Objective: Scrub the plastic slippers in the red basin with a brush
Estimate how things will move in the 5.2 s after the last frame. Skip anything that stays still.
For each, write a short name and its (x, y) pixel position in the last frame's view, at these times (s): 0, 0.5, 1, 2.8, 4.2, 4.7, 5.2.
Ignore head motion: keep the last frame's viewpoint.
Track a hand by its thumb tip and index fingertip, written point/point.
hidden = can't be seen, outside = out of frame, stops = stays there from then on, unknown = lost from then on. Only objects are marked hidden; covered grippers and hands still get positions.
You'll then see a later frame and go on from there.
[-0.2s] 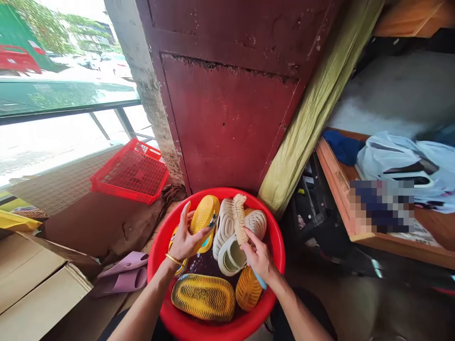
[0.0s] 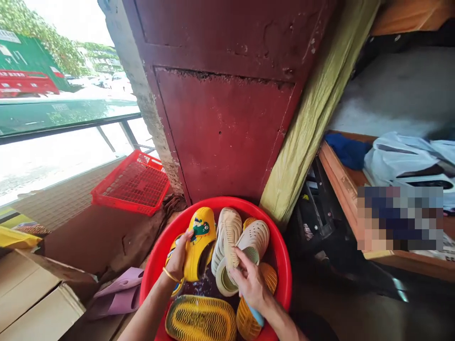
scrub brush with blue handle: (236, 265) (231, 267) (231, 257) hidden (215, 290) (204, 303) (226, 286)
yellow dinosaur clog: (200, 234) (201, 243) (192, 236) (190, 248) (190, 248) hidden hidden
yellow slipper with navy insole: (201, 319) (201, 319) (201, 319) (190, 284) (205, 273) (192, 255) (181, 240)
right hand: (232, 267)/(231, 248) (223, 269)/(222, 252) (226, 265)/(229, 249) unknown

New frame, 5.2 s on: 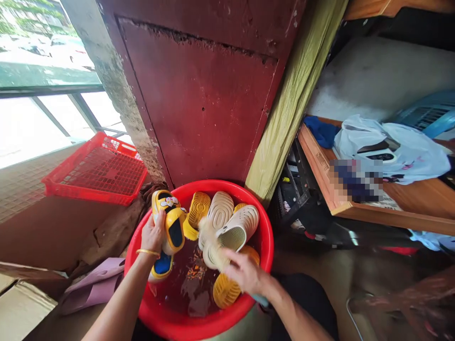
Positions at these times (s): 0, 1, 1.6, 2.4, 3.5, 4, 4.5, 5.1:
scrub brush with blue handle: (217, 251) (235, 246) (230, 241) (205, 219) (204, 237) (203, 249) (239, 227) (244, 226)
yellow slipper with teal insole: (230, 284) (241, 273) (212, 276) (192, 230) (172, 227) (171, 223) (170, 219) (174, 214)
yellow slipper with navy insole: (168, 221) (185, 238) stops
cream clog: (218, 214) (218, 214) (218, 214) (218, 214) (218, 214) (218, 214) (218, 214) (228, 213)
left hand: (166, 208)/(169, 208) (245, 279)/(244, 269) (188, 292)/(208, 268) (188, 242)/(187, 230) (165, 223)/(178, 226) unknown
right hand: (226, 269)/(215, 257) (240, 259)/(231, 246) (235, 256)/(228, 241) (218, 240)/(211, 225) (212, 273)/(199, 254) (221, 270)/(211, 255) (248, 247)/(239, 234) unknown

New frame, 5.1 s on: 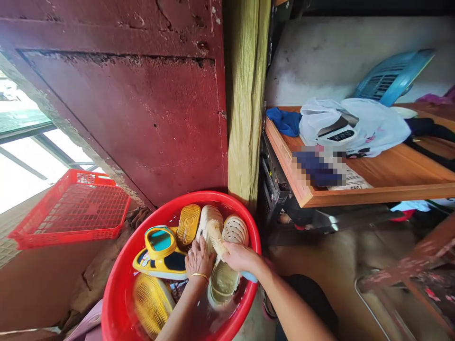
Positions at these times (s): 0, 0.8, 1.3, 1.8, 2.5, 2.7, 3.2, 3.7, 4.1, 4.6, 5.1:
scrub brush with blue handle: (223, 237) (232, 232) (231, 224) (229, 208) (224, 218) (222, 221) (221, 232) (220, 230) (222, 229) (217, 215) (215, 207)
yellow dinosaur clog: (222, 219) (222, 219) (222, 219) (222, 219) (216, 230) (215, 233) (211, 245) (221, 253) (223, 257) (205, 231) (200, 227)
cream clog: (208, 225) (204, 237) (188, 269) stops
cream clog: (229, 263) (229, 263) (229, 263) (195, 243) (188, 249) (186, 245) (183, 251) (190, 249) (196, 250) (193, 257) (215, 254)
left hand: (209, 253)/(200, 238) (199, 268)/(207, 249) (191, 265)/(190, 253) (203, 258)/(209, 246) (193, 259)/(196, 245) (199, 266)/(205, 247) (194, 272)/(198, 252) (208, 288)/(214, 256) (207, 279)/(193, 253) (190, 264)/(184, 245) (226, 269)/(206, 243)

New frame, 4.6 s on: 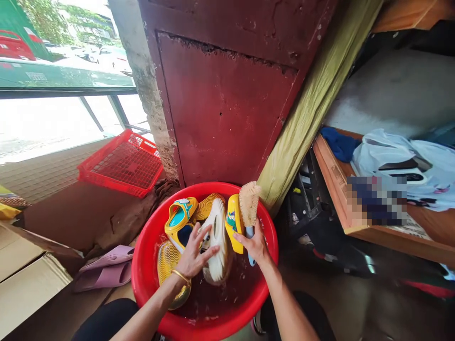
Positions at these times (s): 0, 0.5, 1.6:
scrub brush with blue handle: (249, 213) (258, 205) (224, 239)
yellow dinosaur clog: (235, 224) (237, 218) (189, 251)
cream clog: (217, 242) (235, 248) (249, 253)
left hand: (216, 248)/(210, 229) (242, 266)/(228, 235) (191, 247)/(200, 243)
right hand: (235, 237)/(246, 214) (240, 237)/(254, 208) (210, 249)/(212, 253)

